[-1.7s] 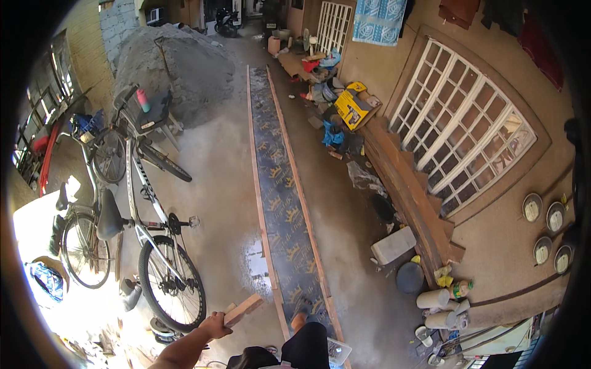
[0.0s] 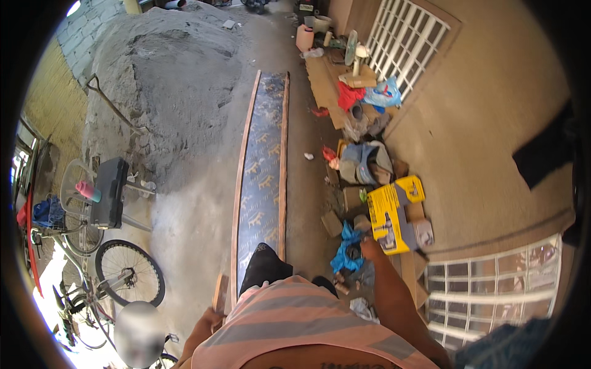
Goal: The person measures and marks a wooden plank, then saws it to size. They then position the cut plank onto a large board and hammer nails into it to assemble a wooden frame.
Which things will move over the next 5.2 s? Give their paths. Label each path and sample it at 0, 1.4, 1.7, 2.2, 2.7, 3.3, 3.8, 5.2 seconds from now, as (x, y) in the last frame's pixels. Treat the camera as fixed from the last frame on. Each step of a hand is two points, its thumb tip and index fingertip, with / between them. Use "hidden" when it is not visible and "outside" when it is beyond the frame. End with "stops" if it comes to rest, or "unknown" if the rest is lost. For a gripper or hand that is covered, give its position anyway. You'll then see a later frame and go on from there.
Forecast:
short wooden plank: (219, 300) (266, 76) (265, 42) (264, 31) (260, 47) (283, 75) (271, 78) (282, 76)
claw hammer with wooden handle: hidden (269, 78) (270, 39) (276, 26) (271, 43) (258, 61) stops
left hand: (226, 314)/(220, 310) (271, 83)/(262, 88) (273, 47)/(265, 50) (274, 31)/(267, 36) (267, 44)/(265, 49) (286, 73)/(286, 76) (271, 81)/(267, 81) (285, 75)/(284, 78)
right hand: (362, 247)/(365, 247) outside (302, 9)/(302, 10) (287, 23)/(289, 23) (269, 51)/(271, 54) (254, 61)/(253, 62) stops

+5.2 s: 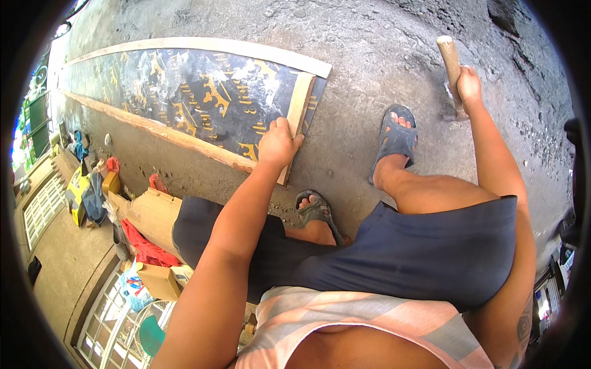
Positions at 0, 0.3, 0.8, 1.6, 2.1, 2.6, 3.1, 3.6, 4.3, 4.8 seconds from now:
short wooden plank: (294, 125) (298, 120) (292, 118) (292, 125) (299, 113) (300, 114) (301, 110) (302, 111) (302, 113) (296, 126)
claw hammer with wooden handle: (453, 77) (450, 82) (436, 80) (417, 80) (418, 78) (463, 115) (357, 51) (346, 68) (341, 76) (266, 56)
left hand: (301, 139)/(283, 128) (303, 137)/(286, 127) (300, 138)/(280, 130) (331, 84)/(348, 87) (309, 122)/(290, 114) (310, 119)/(293, 113) (311, 117)/(293, 110) (311, 117)/(294, 110) (314, 118)/(293, 114) (303, 140)/(283, 133)
right hand: (461, 65)/(455, 66) (456, 70)/(456, 73) (444, 69)/(446, 72) (366, 103)/(357, 89) (423, 84)/(409, 77) (477, 133)/(477, 126) (367, 75)/(369, 53) (354, 84)/(356, 65) (362, 92)/(359, 73) (291, 46)/(287, 44)

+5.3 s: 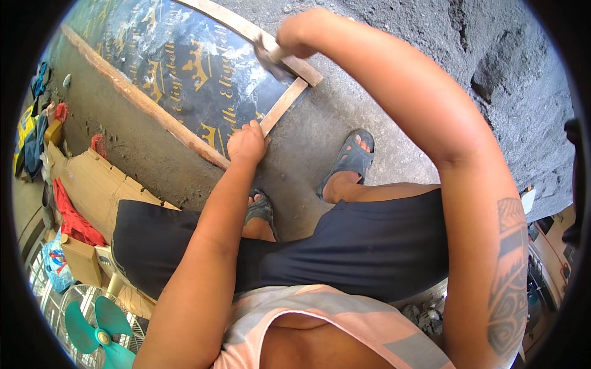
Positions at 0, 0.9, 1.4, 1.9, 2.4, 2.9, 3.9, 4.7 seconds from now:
claw hammer with wooden handle: (278, 53) (298, 46) (285, 48) (285, 60) (281, 48) (284, 44) (291, 63) (302, 63)
right hand: (299, 52)/(294, 46) (328, 54)/(306, 42) (324, 56)/(301, 44) (316, 49)/(307, 48) (321, 47)/(305, 42) (329, 52)/(305, 35) (318, 54)/(311, 56) (339, 66)/(326, 60)

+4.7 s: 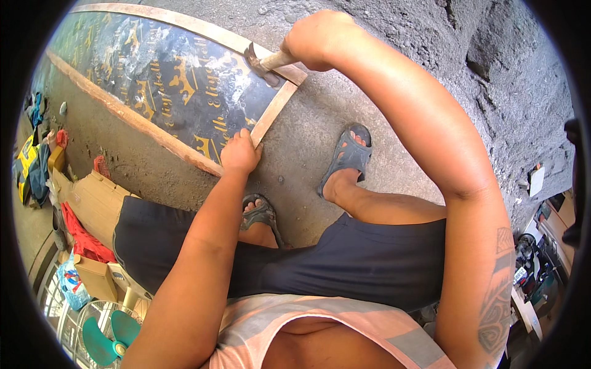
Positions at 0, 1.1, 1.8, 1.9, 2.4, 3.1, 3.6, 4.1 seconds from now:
short wooden plank: (262, 126) (263, 124) (263, 118) (265, 114) (260, 117) (264, 113) stops
claw hammer with wooden handle: (277, 60) (246, 119) (249, 119) (247, 119) (240, 119) (224, 101) (219, 110) (223, 114)
left hand: (260, 146)/(245, 139) (266, 121)/(284, 124) (261, 114)/(277, 115) (261, 113)/(276, 114) (262, 112)/(275, 111) (255, 123)/(270, 121) (252, 126)/(268, 122) (247, 133)/(262, 130)
right hand: (317, 57)/(304, 53) (264, 109)/(252, 106) (265, 111)/(257, 103) (264, 109)/(258, 101) (259, 117)/(252, 109) (246, 103)/(239, 91) (238, 105)/(230, 96) (241, 108)/(233, 98)

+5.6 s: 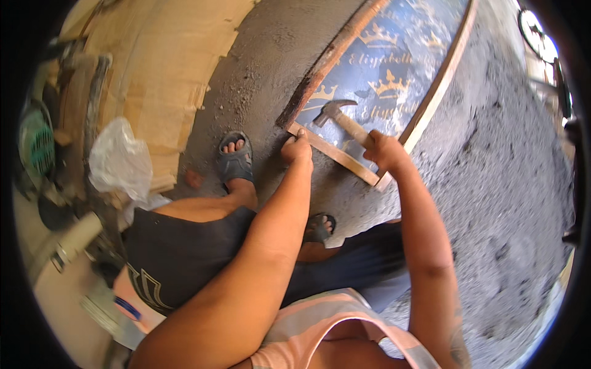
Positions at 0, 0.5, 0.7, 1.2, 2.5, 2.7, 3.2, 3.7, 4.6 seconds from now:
short wooden plank: (332, 154) (323, 154) (319, 152) (317, 150) (315, 146) (325, 136) stops
claw hammer with wooden handle: (354, 129) (406, 155) (403, 167) (398, 171) (407, 227) (404, 242) (336, 272) (329, 263) hidden
left hand: (299, 129)/(302, 136) (338, 162)/(336, 175) (346, 164)/(348, 172) (342, 161)/(346, 170) (343, 165)/(339, 176) (346, 158)/(341, 162) (374, 156)/(359, 152) (383, 170)/(381, 155) (446, 116)/(438, 103)
right hand: (366, 155)/(369, 138) (416, 180)/(416, 169) (415, 193)/(415, 182) (413, 192)/(410, 181) (397, 247)/(402, 243) (389, 262)/(393, 261) (322, 283)/(329, 283) (315, 280)/(323, 276) (299, 277)/(303, 276)

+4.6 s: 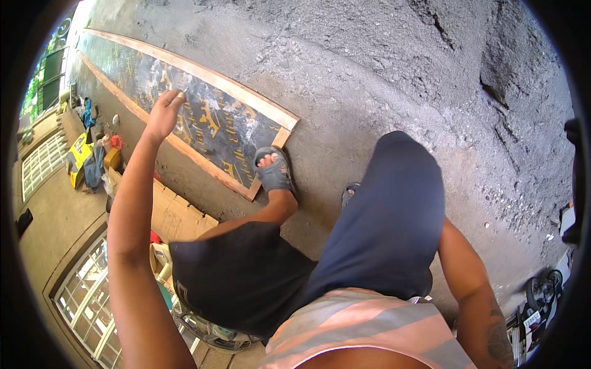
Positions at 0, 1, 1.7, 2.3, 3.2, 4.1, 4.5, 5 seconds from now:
claw hammer with wooden handle: hidden (405, 182) (399, 177) (402, 182) (404, 187) (327, 103) (328, 104) (354, 86)
small metal nail: hidden (291, 101) (291, 111) (295, 113) stops
left hand: (184, 94)/(185, 97) (296, 103)/(288, 104) (294, 110)/(291, 113) (296, 113)/(293, 116) stops
right hand: (416, 210)/(424, 201) (414, 205)/(418, 193) (407, 204)/(411, 189) (411, 209)/(414, 195) (403, 209)/(415, 199) (316, 122)/(335, 114) (319, 124)/(337, 116) (332, 103)/(356, 99)

